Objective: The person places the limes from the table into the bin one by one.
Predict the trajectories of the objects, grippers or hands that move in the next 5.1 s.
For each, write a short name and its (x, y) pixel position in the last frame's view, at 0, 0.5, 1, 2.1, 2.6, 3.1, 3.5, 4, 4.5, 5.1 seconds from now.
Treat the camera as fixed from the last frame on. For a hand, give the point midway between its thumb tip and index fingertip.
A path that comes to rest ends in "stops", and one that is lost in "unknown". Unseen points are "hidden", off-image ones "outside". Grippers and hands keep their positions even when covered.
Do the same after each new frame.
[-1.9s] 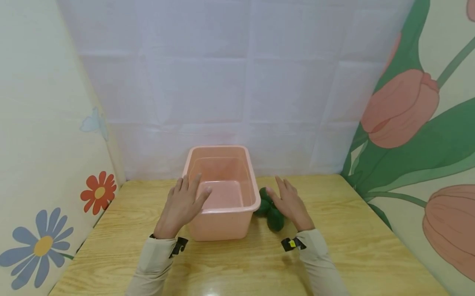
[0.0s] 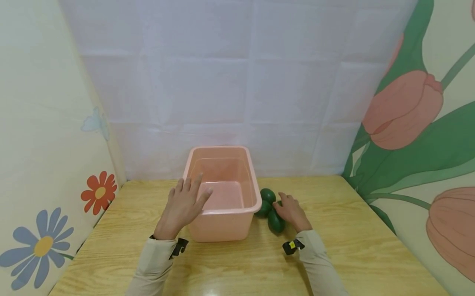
dark green lime: (281, 204) (281, 204) (282, 203) (283, 200) (283, 196) (282, 194) (282, 192) (281, 190) (279, 187) (276, 184)
right hand: (282, 200) (282, 202) (284, 204) (285, 199) (284, 195) (283, 192) (283, 190) (282, 185) (281, 182) (278, 178)

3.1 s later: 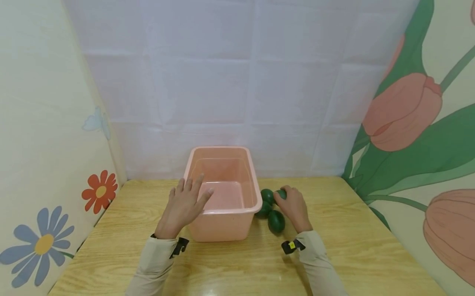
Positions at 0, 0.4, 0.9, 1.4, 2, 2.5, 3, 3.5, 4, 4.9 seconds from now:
dark green lime: (281, 194) (281, 193) (280, 190) (278, 188) (275, 185) (273, 183) (267, 183) (260, 182) (252, 184) (210, 207)
right hand: (283, 192) (282, 191) (281, 186) (280, 182) (277, 179) (275, 177) (269, 177) (261, 177) (253, 180) (248, 184)

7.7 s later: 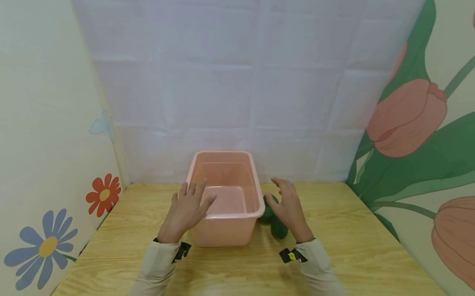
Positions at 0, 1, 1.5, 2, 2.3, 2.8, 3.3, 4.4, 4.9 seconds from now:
right hand: (273, 187) (273, 192) (273, 195) (274, 201) (274, 203) (276, 208) (276, 212) (275, 220) (277, 222)

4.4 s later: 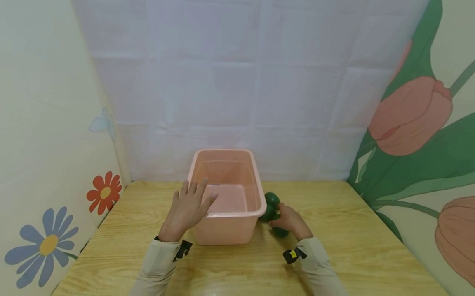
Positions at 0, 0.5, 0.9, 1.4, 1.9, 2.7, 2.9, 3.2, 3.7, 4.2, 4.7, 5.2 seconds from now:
dark green lime: (280, 229) (281, 228) (282, 227) (282, 224) (281, 220) (278, 211) (279, 209) (278, 206) (278, 202) (279, 199) (279, 196) (280, 194)
right hand: (277, 219) (279, 221) (280, 221) (281, 219) (281, 215) (278, 204) (278, 202) (278, 201) (278, 197) (279, 195) (280, 192) (281, 189)

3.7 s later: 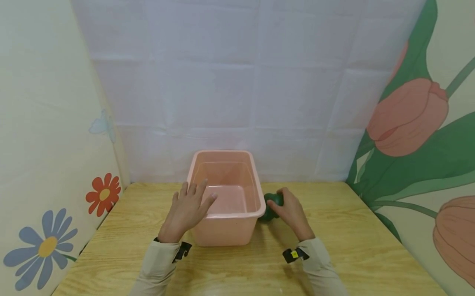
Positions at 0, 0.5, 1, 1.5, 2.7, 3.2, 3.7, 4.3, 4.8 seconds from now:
dark green lime: (278, 203) (278, 199) (278, 197) (279, 195) (278, 189) (276, 186) (271, 185) (261, 184) (251, 189)
right hand: (277, 198) (278, 195) (279, 193) (280, 190) (278, 185) (276, 181) (274, 180) (262, 181) (252, 187)

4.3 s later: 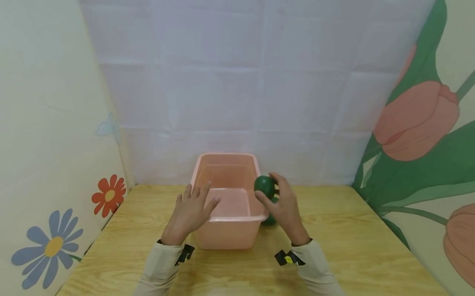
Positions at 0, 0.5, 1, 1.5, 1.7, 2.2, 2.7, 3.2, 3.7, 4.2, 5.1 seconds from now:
dark green lime: (265, 187) (254, 192) hidden hidden hidden hidden hidden hidden hidden hidden hidden
right hand: (266, 184) (255, 190) (257, 189) (267, 187) (270, 187) (271, 188) (275, 188) (275, 189) (275, 192) (275, 195) (273, 199)

